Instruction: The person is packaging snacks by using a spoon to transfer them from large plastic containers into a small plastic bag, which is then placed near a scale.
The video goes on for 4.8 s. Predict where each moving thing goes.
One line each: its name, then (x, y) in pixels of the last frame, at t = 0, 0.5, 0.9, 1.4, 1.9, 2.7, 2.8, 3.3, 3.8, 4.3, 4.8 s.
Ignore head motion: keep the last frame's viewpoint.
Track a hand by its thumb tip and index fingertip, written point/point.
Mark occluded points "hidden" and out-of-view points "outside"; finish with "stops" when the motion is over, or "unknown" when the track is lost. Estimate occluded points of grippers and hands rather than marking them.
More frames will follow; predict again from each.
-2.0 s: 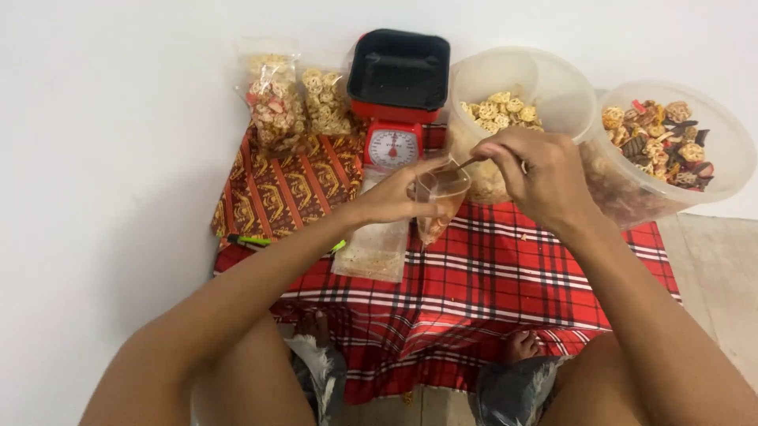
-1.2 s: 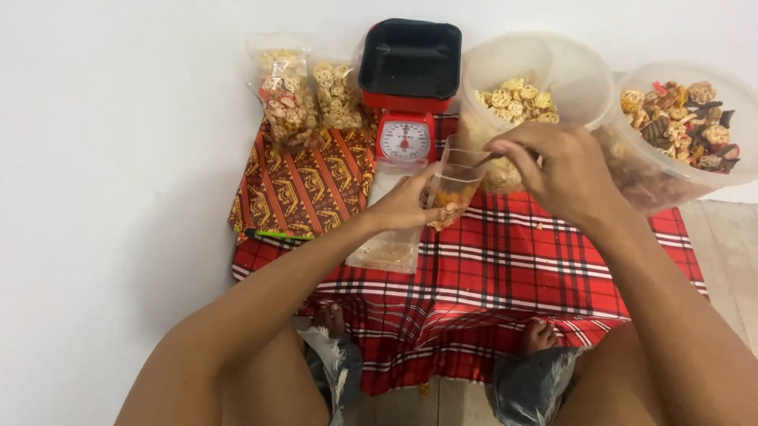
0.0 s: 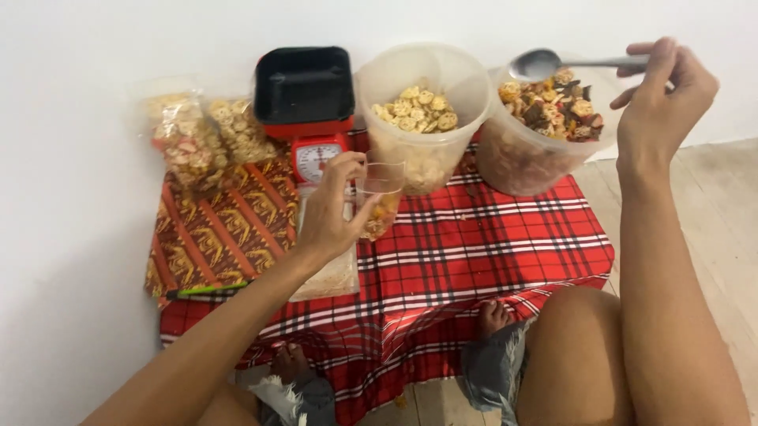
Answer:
small clear plastic snack bag: (379, 199) (385, 200) (388, 199) (395, 204) (391, 207) (391, 204) (390, 202) (389, 199) (393, 199) stops
metal spoon: (586, 63) (581, 111) (595, 104) (484, 112) (425, 158) (410, 160) (415, 156) (561, 70) (584, 112) (577, 111) (586, 114)
left hand: (378, 197)/(363, 165) (376, 190)/(365, 191) (377, 193)/(370, 195) (383, 205)/(380, 198) (378, 204)/(377, 199) (370, 206)/(368, 197) (372, 206)/(370, 198) (366, 209)/(367, 207) stops
right hand: (663, 39)/(630, 51) (634, 83)/(606, 100) (654, 93)/(624, 100) (549, 70)/(522, 93) (433, 139)/(432, 152) (409, 146)/(413, 157) (414, 140)/(418, 151) (654, 30)/(617, 48) (634, 80)/(606, 100) (641, 87)/(601, 102) (627, 81)/(602, 103)

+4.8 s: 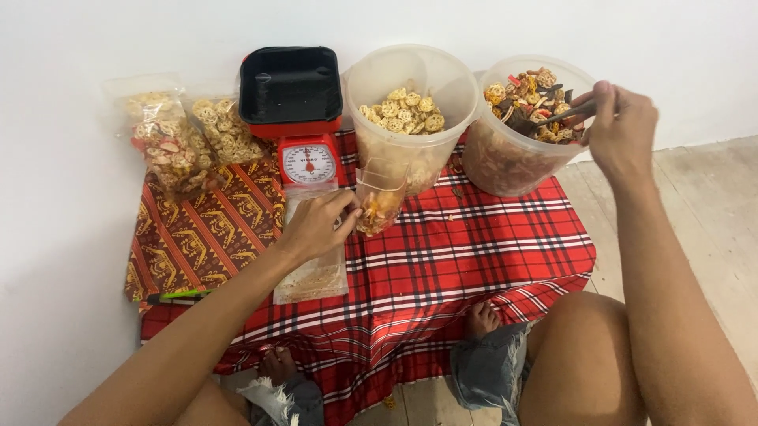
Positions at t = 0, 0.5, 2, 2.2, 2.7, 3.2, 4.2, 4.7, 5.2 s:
metal spoon: (561, 116) (565, 113) (404, 163) (407, 150) (558, 100) (565, 119) (553, 112) (542, 108) (555, 114)
right hand: (598, 84)/(575, 105) (623, 91)/(590, 103) (403, 146)/(406, 157) (421, 136)/(412, 145) (606, 84)/(580, 93) (616, 94)/(581, 110) (611, 93)/(577, 105) (579, 87)/(557, 99) (611, 94)/(579, 105)

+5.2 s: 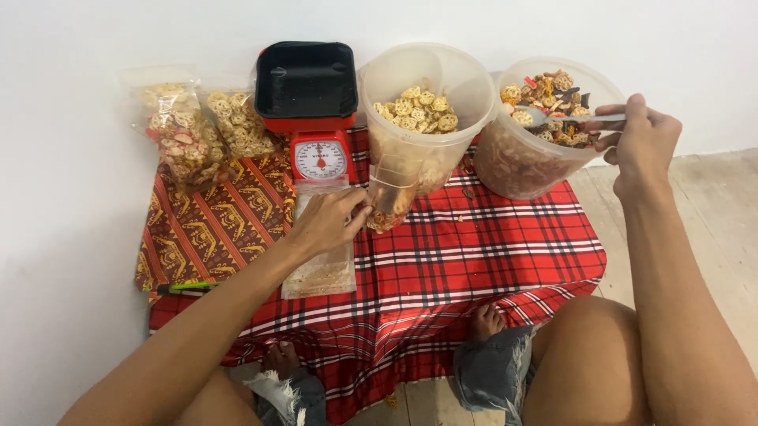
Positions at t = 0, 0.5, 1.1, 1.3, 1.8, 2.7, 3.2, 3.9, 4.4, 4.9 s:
metal spoon: (574, 118) (545, 101) (444, 132) (418, 172) (416, 155) (564, 114) (575, 119) (499, 116) (416, 181) (400, 172)
left hand: (363, 210)/(365, 208) (364, 208)/(368, 205) (364, 207)/(363, 206) (367, 208)/(366, 207) (394, 226)/(378, 173) (392, 215)/(384, 176) (386, 204)/(386, 179) (399, 223)/(378, 164) (407, 218)/(387, 173) (403, 224)/(391, 181)
right hand: (634, 101)/(601, 110) (614, 79)/(575, 93) (489, 101)/(464, 118) (420, 157)/(422, 171) (423, 139)/(420, 152) (606, 92)/(582, 110) (640, 97)/(605, 112) (571, 78)/(537, 99) (418, 173)/(421, 179) (405, 164)/(401, 161)

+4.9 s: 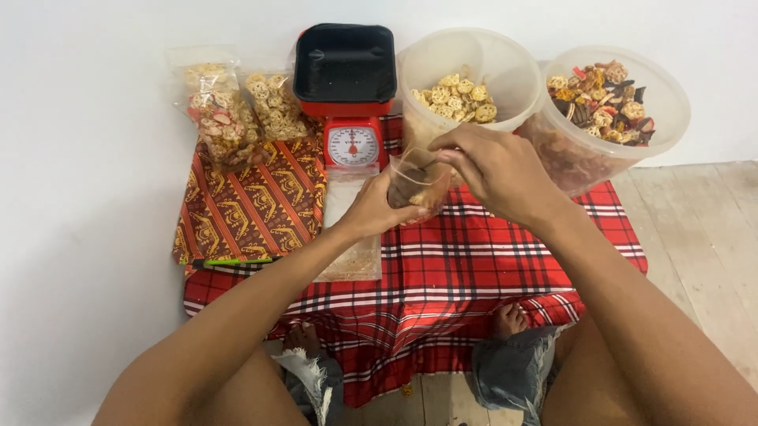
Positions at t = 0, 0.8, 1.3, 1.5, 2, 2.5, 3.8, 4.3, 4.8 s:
metal spoon: (436, 161) (631, 119) (648, 112) (653, 105) (526, 108) (451, 169) (624, 116) (626, 101) (502, 116)
left hand: (431, 215)/(421, 170) (419, 208)/(419, 180) stops
right hand: (442, 153)/(437, 150) (679, 102)/(655, 110) (701, 108)/(677, 106) (705, 106)/(680, 102) (592, 81)/(568, 84) (465, 155)/(453, 159) (679, 104)/(651, 105) (699, 95)/(668, 95) (564, 86)/(537, 92)

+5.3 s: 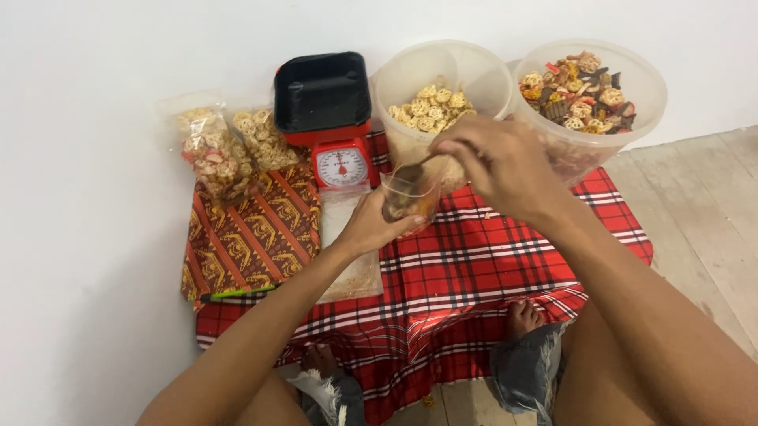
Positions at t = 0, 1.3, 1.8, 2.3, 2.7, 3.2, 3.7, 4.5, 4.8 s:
metal spoon: (430, 157) (595, 102) (604, 87) (491, 112) (443, 154) (433, 159) (567, 59) (609, 101) (610, 86)
left hand: (424, 222)/(413, 188) (417, 218)/(411, 181) (418, 217)/(410, 183) (420, 220)/(411, 184) (419, 221)/(409, 188) (427, 226)/(409, 173) (421, 218)/(410, 190) stops
right hand: (441, 144)/(437, 149) (649, 79)/(620, 90) (671, 77)/(642, 78) (549, 82)/(523, 89) (469, 133)/(454, 145) (444, 142)/(439, 153) (625, 33)/(597, 43) (661, 82)/(634, 88) (667, 70)/(639, 78)

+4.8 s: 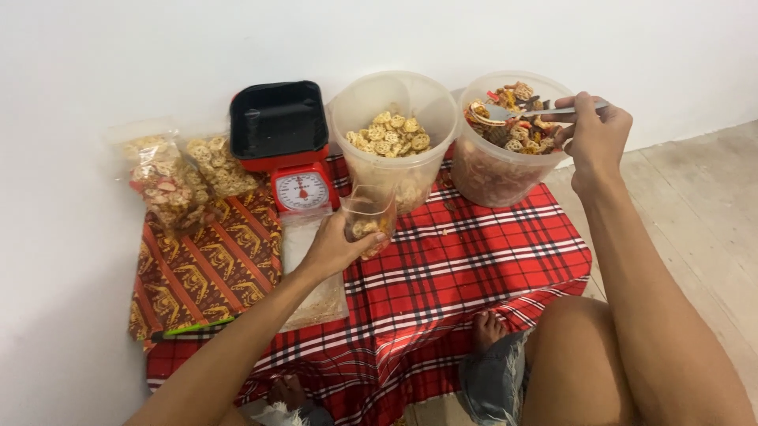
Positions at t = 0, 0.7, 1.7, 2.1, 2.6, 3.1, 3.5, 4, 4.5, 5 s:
metal spoon: (537, 112) (410, 149) (435, 128) (519, 125) (529, 124) (515, 112) (419, 148) (392, 188) (390, 195) (509, 102)
right hand: (581, 97)/(560, 105) (448, 121)/(426, 129) (471, 104)/(454, 113) (542, 111)/(530, 115) (568, 110)/(548, 116) (564, 97)/(542, 103) (456, 122)/(440, 129) (389, 175)/(391, 185) (394, 186)/(395, 190) (548, 85)/(531, 89)

